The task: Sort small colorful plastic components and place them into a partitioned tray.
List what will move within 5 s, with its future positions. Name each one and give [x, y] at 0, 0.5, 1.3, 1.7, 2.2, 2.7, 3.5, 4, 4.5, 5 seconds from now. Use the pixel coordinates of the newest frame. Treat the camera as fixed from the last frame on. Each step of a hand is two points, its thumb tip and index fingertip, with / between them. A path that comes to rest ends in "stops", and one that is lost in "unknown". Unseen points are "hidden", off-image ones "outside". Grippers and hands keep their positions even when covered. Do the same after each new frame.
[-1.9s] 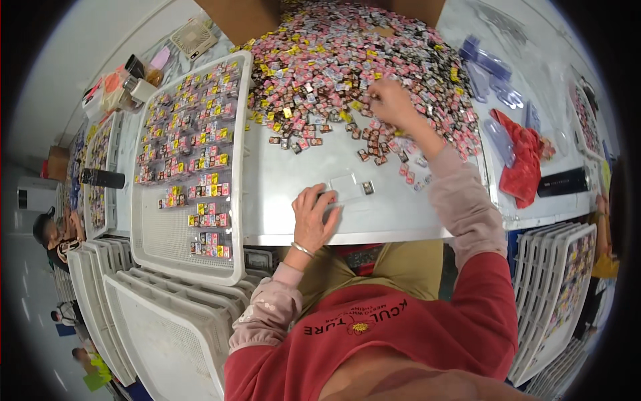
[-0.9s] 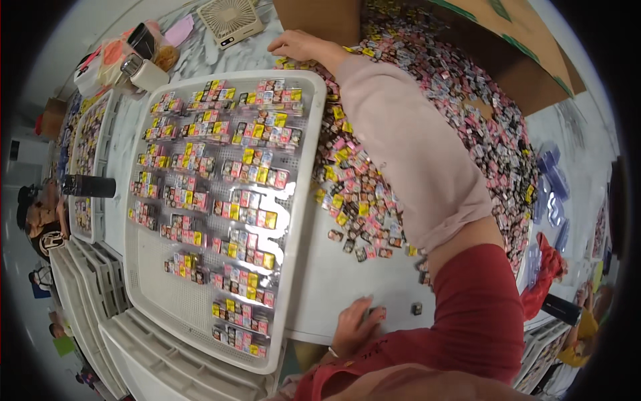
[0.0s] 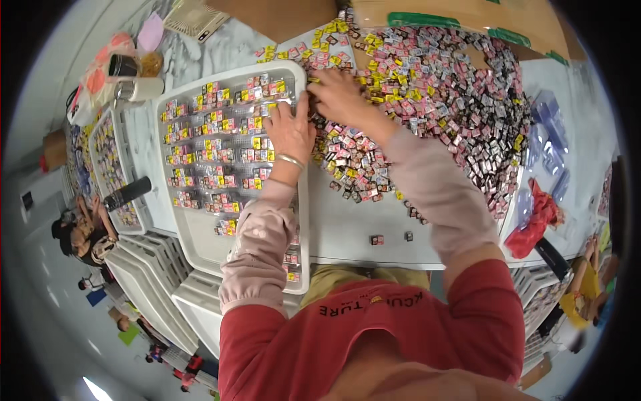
white perforated tray of filled packs: [234, 170] [221, 174] [225, 184] [229, 181] [229, 175] [229, 182] [231, 195] [222, 184] [227, 175] [226, 161]
pile of small colorful plastic components: [431, 115] [408, 126] [409, 145] [413, 143] [429, 141] [437, 154] [422, 175] [427, 146] [428, 138] [420, 165]
left hand: [306, 126]/[303, 97] [294, 133]/[301, 91] [287, 126]/[297, 84] [284, 126]/[295, 85] [294, 126]/[307, 91] [290, 124]/[303, 90] [285, 124]/[295, 87] [285, 131]/[294, 93] [293, 127]/[306, 99] [300, 110]/[310, 93]
right hand: [321, 108]/[313, 88] [351, 108]/[351, 97] [356, 129]/[348, 125] [285, 164]/[277, 152] [385, 154]/[383, 147] [323, 92]/[318, 73] [299, 182]/[286, 168] [276, 134]/[261, 127] [353, 103]/[346, 96] [449, 139]/[449, 124]

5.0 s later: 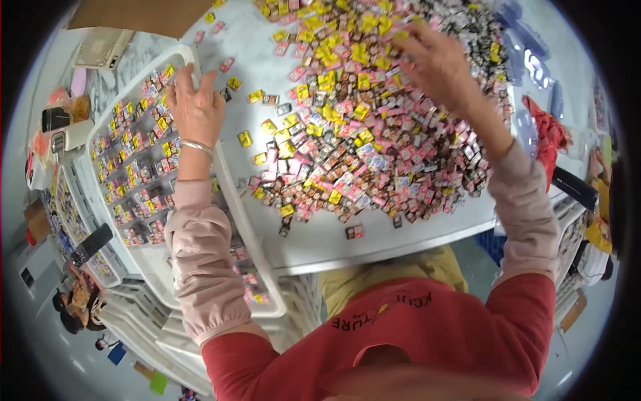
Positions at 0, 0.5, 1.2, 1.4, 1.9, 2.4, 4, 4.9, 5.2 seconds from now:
white perforated tray of filled packs: [165, 180] [173, 208] stops
pile of small colorful plastic components: [381, 110] [411, 116] [417, 101] [408, 90] [393, 100] [409, 114] [376, 62] [407, 153] [407, 117]
left hand: [211, 94]/[215, 70] [282, 123]/[262, 107] [334, 178]/[294, 160] [339, 156]/[301, 137] [335, 184]/[314, 176] [331, 188]/[310, 179] [304, 11]/[290, 9] [351, 190]/[327, 167] [374, 179]/[344, 157]
right hand: [408, 64]/[399, 42] [356, 226]/[346, 208] [402, 200]/[421, 170] [389, 176]/[407, 143] [416, 186]/[426, 169] [437, 190]/[445, 180] [323, 11]/outside [441, 160]/[447, 130] [400, 182]/[415, 155]

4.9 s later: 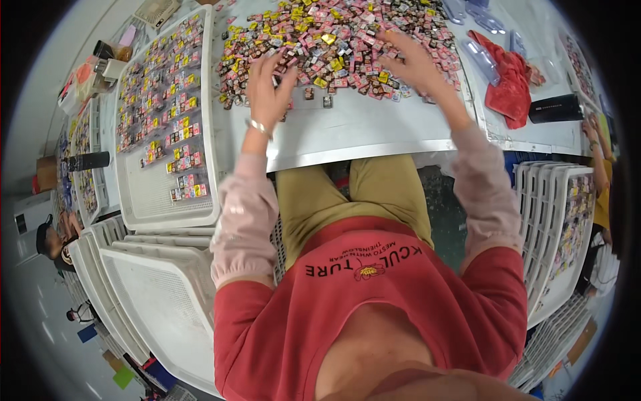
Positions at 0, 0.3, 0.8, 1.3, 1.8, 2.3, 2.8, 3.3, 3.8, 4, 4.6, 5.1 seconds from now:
pile of small colorful plastic components: [340, 45] [345, 33] [352, 18] [355, 16] [348, 22] [350, 20] [344, 20] [337, 4] [324, 4] [324, 11] [314, 13] [311, 30]
left hand: [295, 72]/[278, 55] [330, 96]/[301, 70] [272, 5]/[273, 1] [321, 3]/[318, 7] [288, 63]/[259, 48] [297, 47]/[269, 35] [294, 62]/[269, 40] [331, 69]/[306, 47] [296, 54]/[276, 37] [301, 55]/[281, 37] [305, 68]/[287, 50] [310, 69]/[294, 54]
right hand: [379, 59]/[377, 35] [354, 97]/[359, 64] [359, 84]/[359, 55] [353, 88]/[354, 58] [360, 100]/[368, 63] [346, 80]/[356, 45] [372, 65]/[383, 32] [374, 52]/[386, 29] [343, 19]/[355, 18] outside outside outside

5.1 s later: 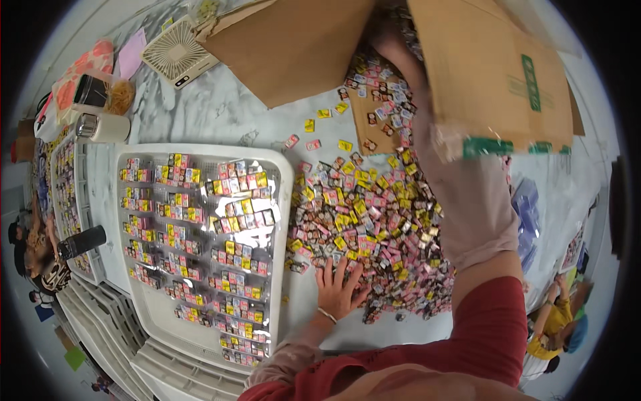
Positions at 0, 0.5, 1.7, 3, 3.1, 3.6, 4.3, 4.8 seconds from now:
pile of small colorful plastic components: [381, 211] [389, 212] [388, 210] [399, 261] [400, 260] [419, 307] [413, 299] [412, 294]
clear plastic partitioned pack: [370, 335] [370, 335] [370, 335] [370, 335] [370, 335] [388, 324] [327, 336] hidden
small yellow plastic component: [285, 300] [285, 300] [285, 300] [285, 300] [285, 300] [285, 300] [285, 300] [310, 295]
left hand: [368, 289]/[360, 265] [372, 291]/[365, 268] [369, 287]/[362, 264] [367, 270]/[354, 250] [381, 249]/[370, 230] [401, 286]/[404, 271] [319, 325]/[319, 321] [304, 268]/[296, 258]
right hand: [368, 40]/[366, 26] [370, 45]/[366, 32] [410, 144]/[412, 128] [419, 213]/[429, 190] [438, 229]/[447, 211] [379, 311]/[389, 307] [348, 301]/[347, 294] [386, 331]/[388, 327]

